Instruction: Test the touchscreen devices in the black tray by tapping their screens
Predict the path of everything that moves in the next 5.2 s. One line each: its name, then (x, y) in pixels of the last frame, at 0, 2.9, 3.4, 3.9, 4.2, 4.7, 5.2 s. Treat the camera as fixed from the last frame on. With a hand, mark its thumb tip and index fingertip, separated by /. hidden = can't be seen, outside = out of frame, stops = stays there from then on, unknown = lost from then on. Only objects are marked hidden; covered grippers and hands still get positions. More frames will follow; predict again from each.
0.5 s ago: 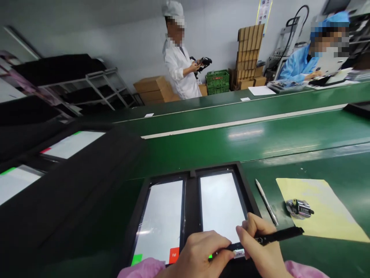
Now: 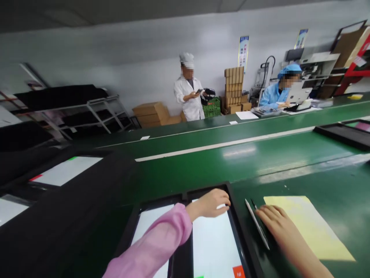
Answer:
yellow sticker sheet: (306, 227) (306, 227) (306, 227) (296, 222) (292, 221) (289, 218) (294, 219)

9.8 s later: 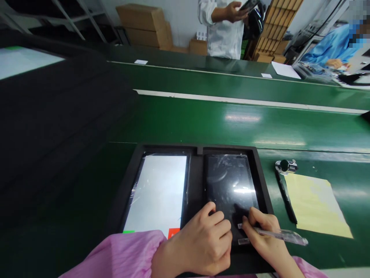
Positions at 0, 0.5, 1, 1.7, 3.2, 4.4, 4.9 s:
clear protective film with barcode label: (158, 195) (158, 195) (158, 195) (158, 195) (158, 195) hidden (155, 176)
left hand: (228, 239)/(222, 242) (227, 238)/(221, 243) (227, 239)/(221, 244) (226, 238)/(220, 244) (147, 186)/(155, 171) unknown
right hand: (243, 214)/(260, 230) (242, 215)/(260, 230) (243, 212)/(261, 228) (245, 215)/(262, 230) (215, 161)/(209, 160) unknown

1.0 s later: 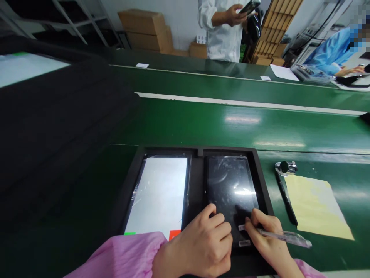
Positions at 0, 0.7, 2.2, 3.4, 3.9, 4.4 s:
clear protective film with barcode label: (160, 197) (160, 197) (160, 197) hidden (156, 181) (184, 185)
left hand: (228, 241)/(222, 246) (227, 240)/(221, 246) (148, 188)/(156, 173) unknown
right hand: (244, 214)/(261, 230) (246, 216)/(263, 231) (215, 163)/(209, 162) unknown

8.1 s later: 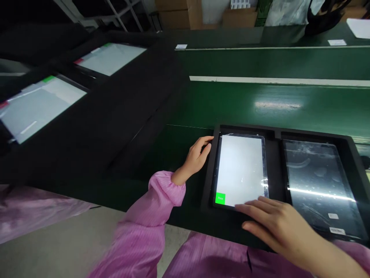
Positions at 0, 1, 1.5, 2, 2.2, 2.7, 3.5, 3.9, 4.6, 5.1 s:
left hand: (208, 144)/(213, 138) (212, 155)/(213, 138) (207, 139)/(209, 135) (216, 139)/(218, 137) (215, 139)/(217, 136) (211, 137)/(214, 138) (217, 139)/(219, 138) (216, 138)/(220, 140) (208, 134)/(216, 133) (207, 134)/(216, 134)
right hand: (240, 216)/(231, 208) (300, 187)/(289, 176) (306, 145)/(297, 144) (306, 136)/(302, 153) (303, 139)/(297, 150) (249, 146)/(249, 145) (263, 151)/(254, 150) (209, 220)/(213, 209) (226, 157)/(224, 154) (224, 159)/(224, 150)

